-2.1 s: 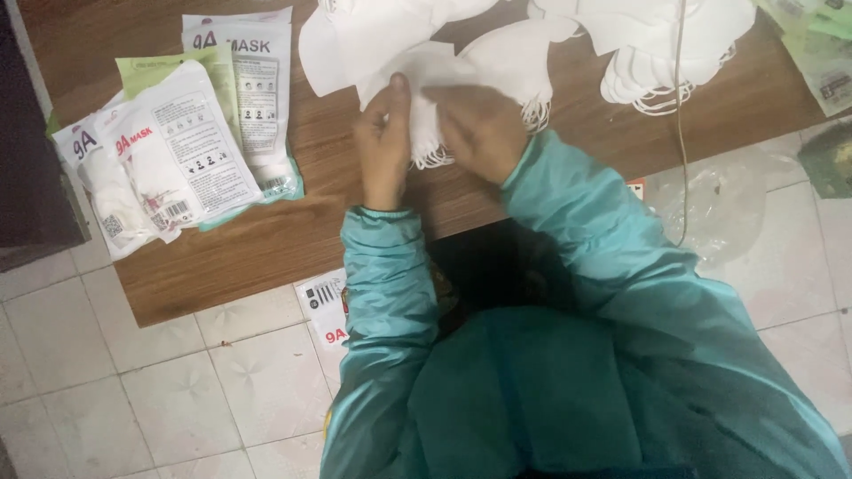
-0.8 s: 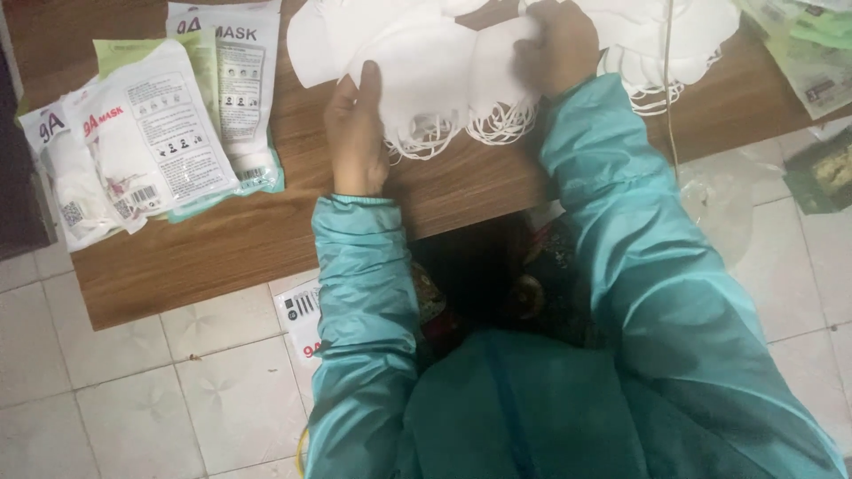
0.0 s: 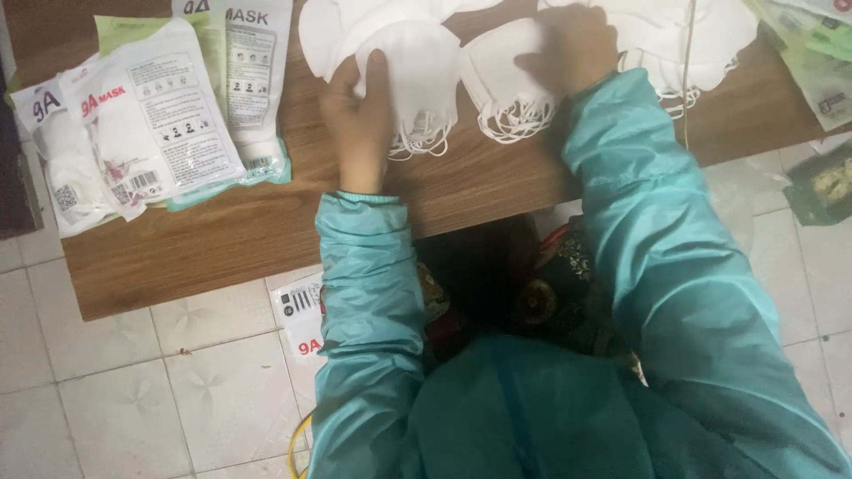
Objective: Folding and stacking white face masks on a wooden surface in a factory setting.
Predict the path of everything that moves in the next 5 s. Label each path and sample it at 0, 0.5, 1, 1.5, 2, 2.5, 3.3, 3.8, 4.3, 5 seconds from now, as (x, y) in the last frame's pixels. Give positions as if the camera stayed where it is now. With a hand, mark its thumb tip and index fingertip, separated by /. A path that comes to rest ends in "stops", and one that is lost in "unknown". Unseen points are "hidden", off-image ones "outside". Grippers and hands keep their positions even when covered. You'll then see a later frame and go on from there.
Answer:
stack of white face masks: (413, 77) (424, 80) (423, 78) (424, 80) (430, 77) (424, 80) (422, 82) (433, 80) stops
white face mask: (506, 64) (506, 64) (506, 59) (506, 47) (466, 76) (428, 74) (424, 78) hidden hidden hidden
white face mask: hidden hidden hidden hidden hidden (507, 69) (509, 67) (480, 89) (455, 93) (450, 89)
left hand: (377, 52)/(397, 71) (393, 56)/(411, 68) (390, 57)/(407, 64) (395, 59)/(407, 59) (424, 64)/(428, 60) (381, 57)/(401, 77) (385, 61)/(400, 95) (416, 67)/(437, 68) (419, 67)/(441, 78) (410, 68)/(432, 79)
right hand: (517, 55)/(536, 22) (518, 56)/(535, 16) (535, 43)/(538, 21) (540, 20)/outside (494, 47)/(482, 37) (511, 48)/(523, 34) (530, 33)/(542, 19) (499, 52)/(498, 46) (497, 45)/(485, 36) (505, 78)/(513, 26)

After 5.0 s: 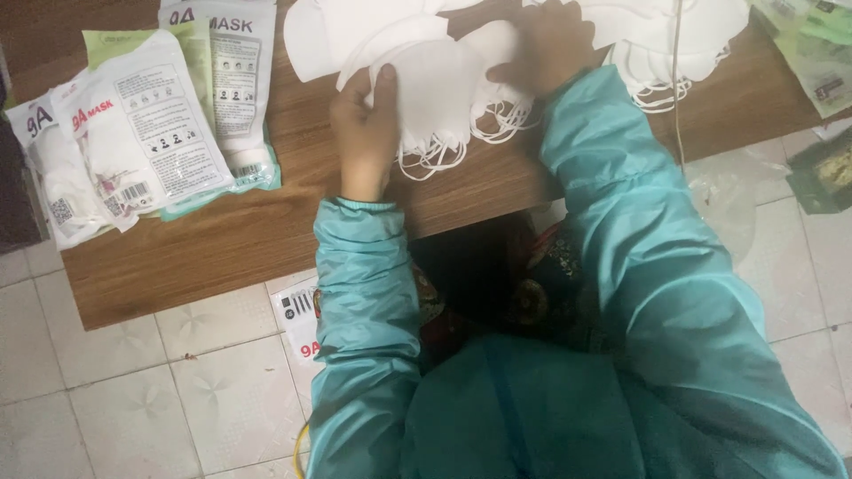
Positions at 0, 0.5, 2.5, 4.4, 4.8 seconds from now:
white face mask: (429, 88) (429, 88) (411, 87) hidden hidden
white face mask: (495, 64) (496, 66) hidden (415, 92) (414, 101)
white face mask: hidden hidden hidden (481, 34) (472, 76)
left hand: (386, 68)/(410, 78) (387, 68)/(408, 84) (383, 67)/(399, 89) (382, 65)/(389, 63) (372, 58)/(377, 114)

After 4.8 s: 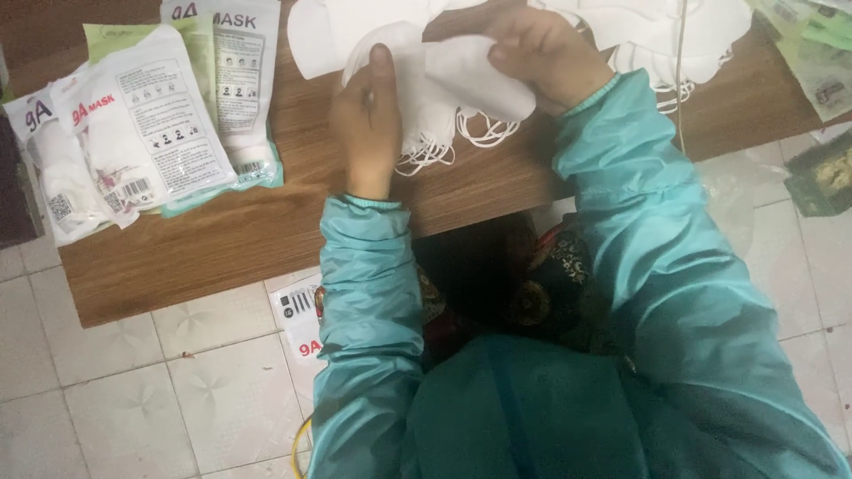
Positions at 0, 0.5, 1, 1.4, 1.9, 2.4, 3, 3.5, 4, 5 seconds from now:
stack of white face masks: (410, 90) (417, 94) (408, 94) (413, 94) (408, 91) (400, 87) (405, 97) (413, 96) (405, 98) (408, 67)
white face mask: (477, 75) (448, 97) (422, 87) (424, 89) (414, 84) (408, 78) hidden hidden hidden hidden
white face mask: (491, 85) (491, 85) (491, 85) (486, 77) (501, 39) (500, 59) (447, 92) (441, 88) (461, 68) (297, 63)
left hand: (377, 55)/(380, 112) (392, 59)/(396, 119) (389, 64)/(389, 95) (389, 66)/(390, 73) (369, 60)/(368, 63) (358, 59)/(376, 94) (397, 62)/(414, 51) (400, 64)/(425, 55) (377, 60)/(406, 61) (235, 81)/(245, 60)
right hand: (491, 55)/(480, 42) (460, 62)/(454, 57) (497, 63)/(484, 31) (506, 60)/(512, 33) outside/(560, 16) (517, 4)/(543, 15) (478, 44)/(478, 40) (472, 45)/(470, 43) (498, 12)/outside (359, 141)/(352, 93)

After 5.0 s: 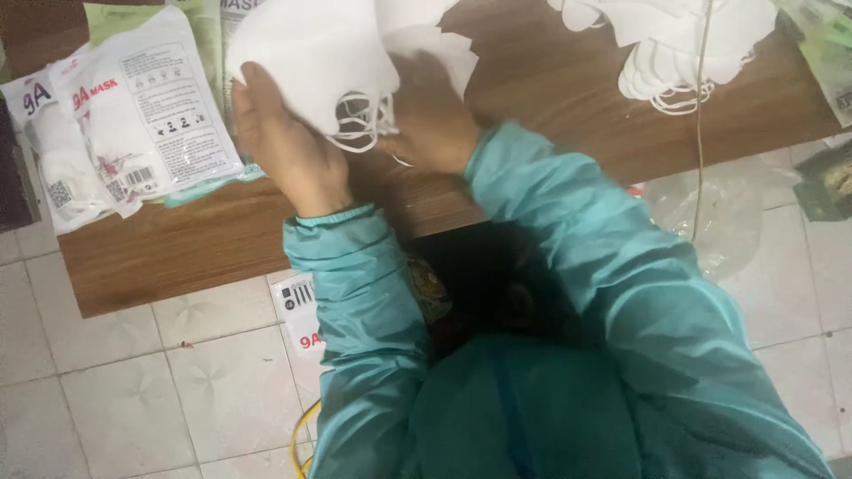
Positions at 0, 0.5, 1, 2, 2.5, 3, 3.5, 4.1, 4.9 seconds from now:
stack of white face masks: (433, 64) (515, 41) (548, 44) stops
white face mask: (319, 56) (365, 63) (398, 70) (405, 72) hidden hidden hidden hidden hidden
white face mask: hidden hidden (517, 33) (480, 68) (456, 93) (450, 91) (456, 94) (441, 87) (440, 87)
left hand: (247, 72)/(257, 50) (293, 61)/(299, 36) (349, 57)/(359, 37) (373, 62)/(382, 40) (415, 71)/(429, 59) (410, 66)/(435, 56) (430, 84)/(408, 26) (408, 87)/(419, 64) (411, 90)/(420, 65)
right hand: (370, 136)/(364, 86) (465, 70)/(478, 60) (525, 31)/(565, 5) unknown

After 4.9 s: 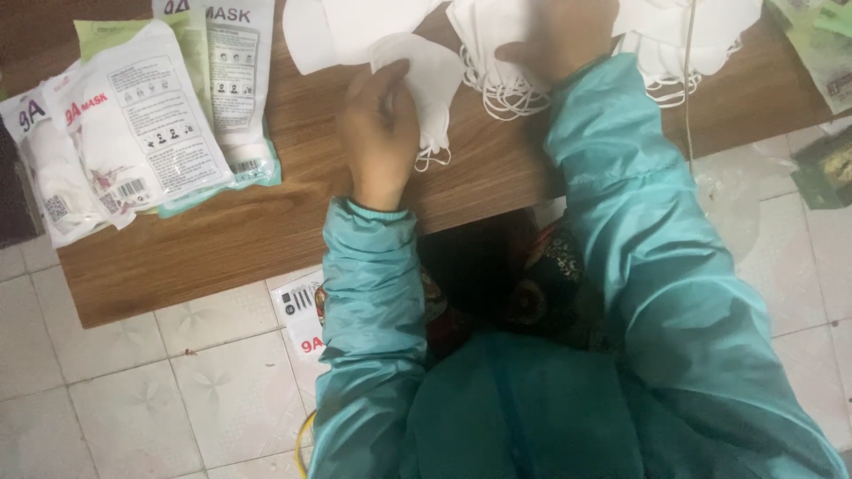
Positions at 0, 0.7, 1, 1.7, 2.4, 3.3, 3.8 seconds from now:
white face mask: (506, 32) (503, 32) (507, 47) (439, 91) (438, 95) (432, 93) (394, 80)
white face mask: hidden hidden hidden hidden (499, 26) (500, 32) (498, 72)
left hand: (396, 89)/(404, 63) (398, 89)/(405, 63) (403, 75)/(405, 62) (402, 71)/(420, 92) (407, 87)/(409, 67) (394, 67)/(412, 69) (363, 66)/(369, 59)
right hand: (496, 48)/(541, 5) (502, 35)/(534, 13) (485, 38)/outside (472, 33)/(486, 25) (495, 51)/(524, 13) (532, 16)/(535, 22) (510, 19)/outside

